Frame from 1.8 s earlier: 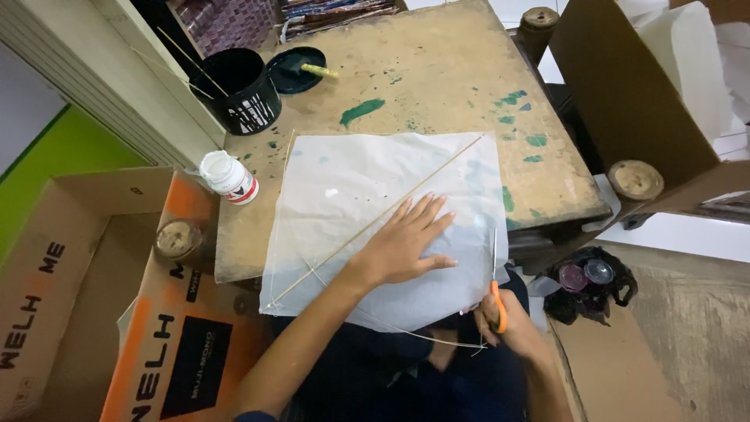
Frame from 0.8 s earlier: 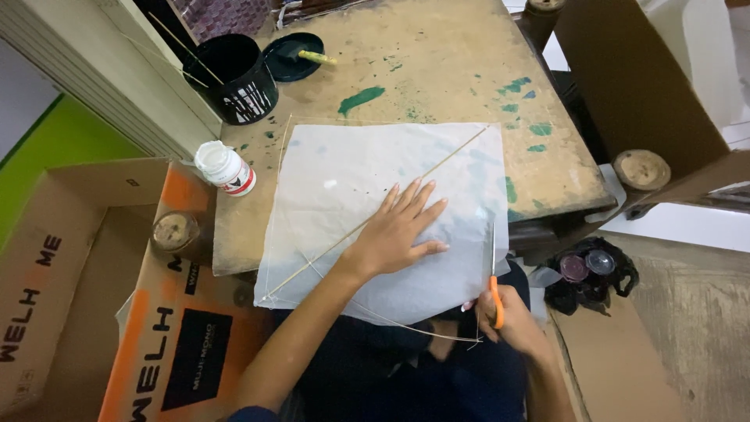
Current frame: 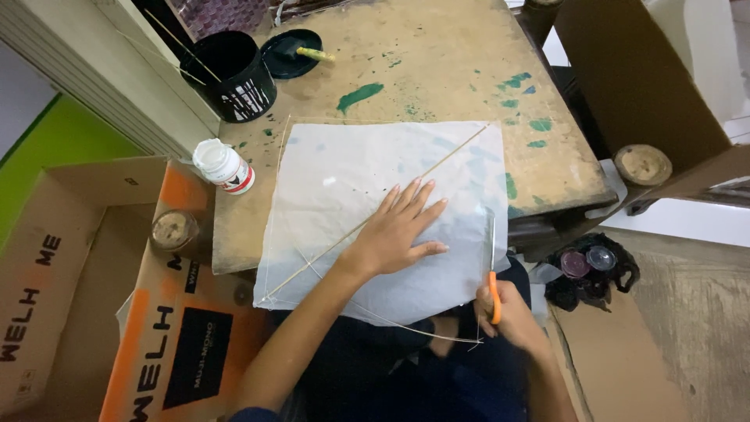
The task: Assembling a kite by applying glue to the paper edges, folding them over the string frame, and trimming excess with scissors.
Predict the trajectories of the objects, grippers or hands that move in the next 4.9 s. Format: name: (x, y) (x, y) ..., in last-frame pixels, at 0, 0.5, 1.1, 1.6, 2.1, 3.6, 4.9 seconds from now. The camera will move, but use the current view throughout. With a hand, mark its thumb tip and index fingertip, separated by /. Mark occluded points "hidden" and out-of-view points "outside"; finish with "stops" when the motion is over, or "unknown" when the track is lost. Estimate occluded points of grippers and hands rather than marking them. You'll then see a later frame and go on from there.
orange-handled scissors: (492, 273) (506, 278) (498, 287) (490, 274) (493, 271) (489, 268) (489, 266)
left hand: (446, 247)/(442, 201) (446, 246)/(443, 201) (448, 246)/(446, 203) (460, 248)/(458, 205) stops
right hand: (480, 287)/(484, 315) (494, 292)/(489, 311) (492, 302)/(474, 299) (476, 294)/(482, 309) (478, 289)/(489, 313) (471, 290)/(490, 308) (474, 282)/(488, 302)

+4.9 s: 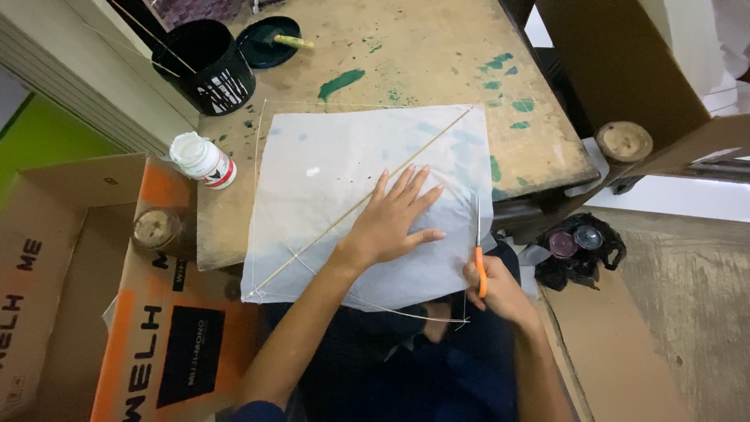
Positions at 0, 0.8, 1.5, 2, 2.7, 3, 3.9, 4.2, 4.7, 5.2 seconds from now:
white paper kite with bamboo frame: (369, 205) (369, 207) (367, 211) (369, 216) (366, 223) (369, 220) (367, 226) (366, 230) stops
left hand: (445, 234)/(442, 189) (446, 238)/(441, 192) (443, 242)/(441, 195) (445, 248)/(443, 200) (448, 235)/(452, 190) (448, 231)/(452, 187) (450, 241)/(454, 195) (449, 245)/(453, 198) (450, 249)/(455, 199) (442, 228)/(445, 189)

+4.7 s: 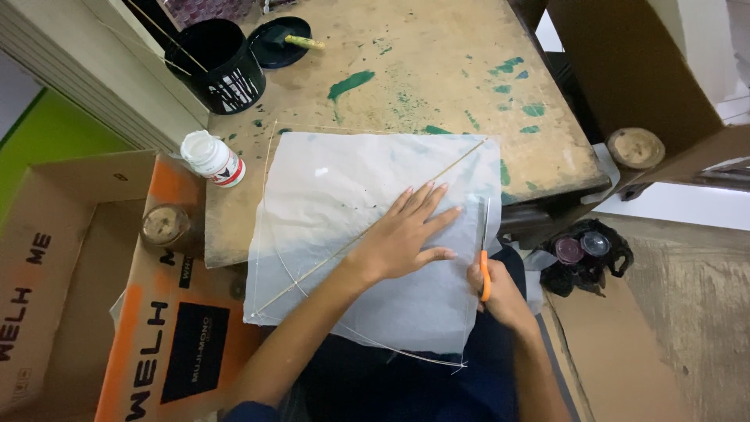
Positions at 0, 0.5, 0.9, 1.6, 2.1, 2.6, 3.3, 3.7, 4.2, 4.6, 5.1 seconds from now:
left hand: (456, 254)/(462, 204) (448, 233)/(452, 194) (449, 240)/(454, 198) (448, 243)/(450, 198) (450, 247)/(452, 199) (449, 248)/(451, 200) (449, 251)/(451, 202) (449, 254)/(451, 204) (448, 257)/(449, 205) (449, 252)/(457, 202) (451, 252)/(458, 202)

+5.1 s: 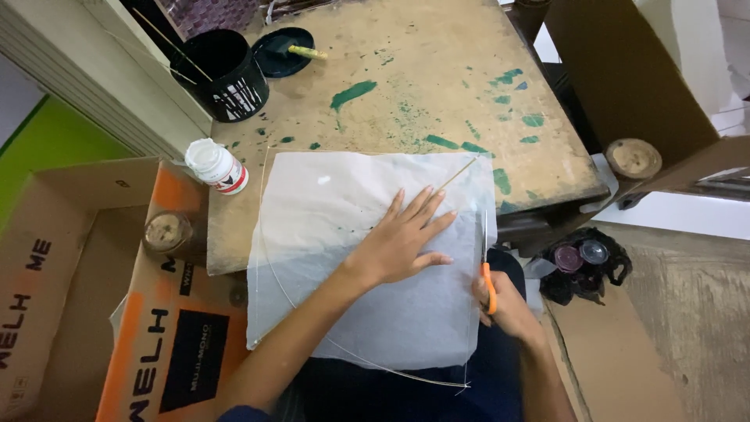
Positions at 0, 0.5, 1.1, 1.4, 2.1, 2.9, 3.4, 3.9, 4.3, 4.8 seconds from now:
right hand: (473, 277)/(487, 303) (472, 280)/(486, 302) (468, 276)/(485, 296) (467, 274)/(484, 297) (467, 272)/(482, 294) (468, 269)/(484, 291) (469, 270)/(482, 291) (467, 267)/(480, 289) stops

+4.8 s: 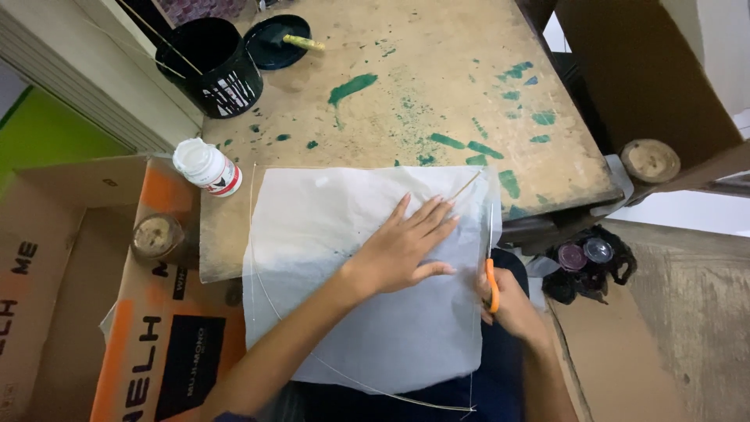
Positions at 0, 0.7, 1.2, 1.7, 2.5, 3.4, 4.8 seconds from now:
white paper kite with bamboo frame: (369, 273) (369, 276) (370, 279) (371, 283) (366, 287) (364, 292) (365, 281)
left hand: (454, 271)/(460, 215) (455, 270)/(461, 214) (456, 274)/(462, 219) (456, 278)/(463, 223) (452, 281)/(458, 229) (450, 277)/(457, 234) (449, 256)/(457, 210)

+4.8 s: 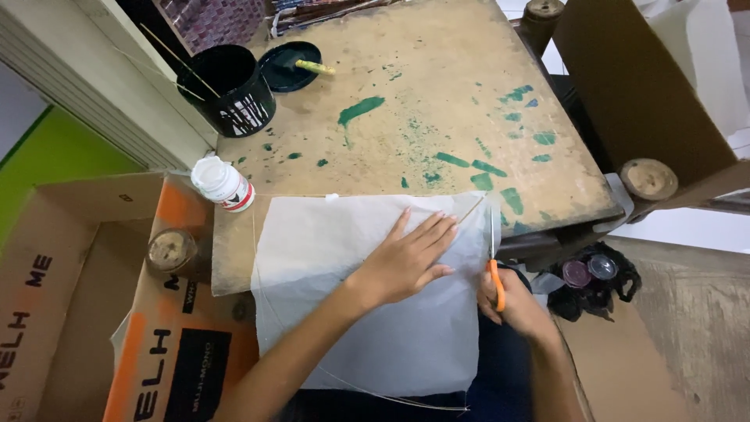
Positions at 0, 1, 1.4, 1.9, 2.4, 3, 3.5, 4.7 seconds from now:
white paper kite with bamboo frame: (370, 293) (369, 284) (370, 284) (371, 283) (368, 300) (369, 295) (364, 293) (364, 277)
left hand: (453, 270)/(459, 225) (456, 283)/(461, 235) (454, 283)/(461, 234) (456, 283)/(463, 234) (461, 273)/(461, 232) (469, 254)/(470, 218) (470, 253)/(471, 221) (475, 260)/(478, 222)

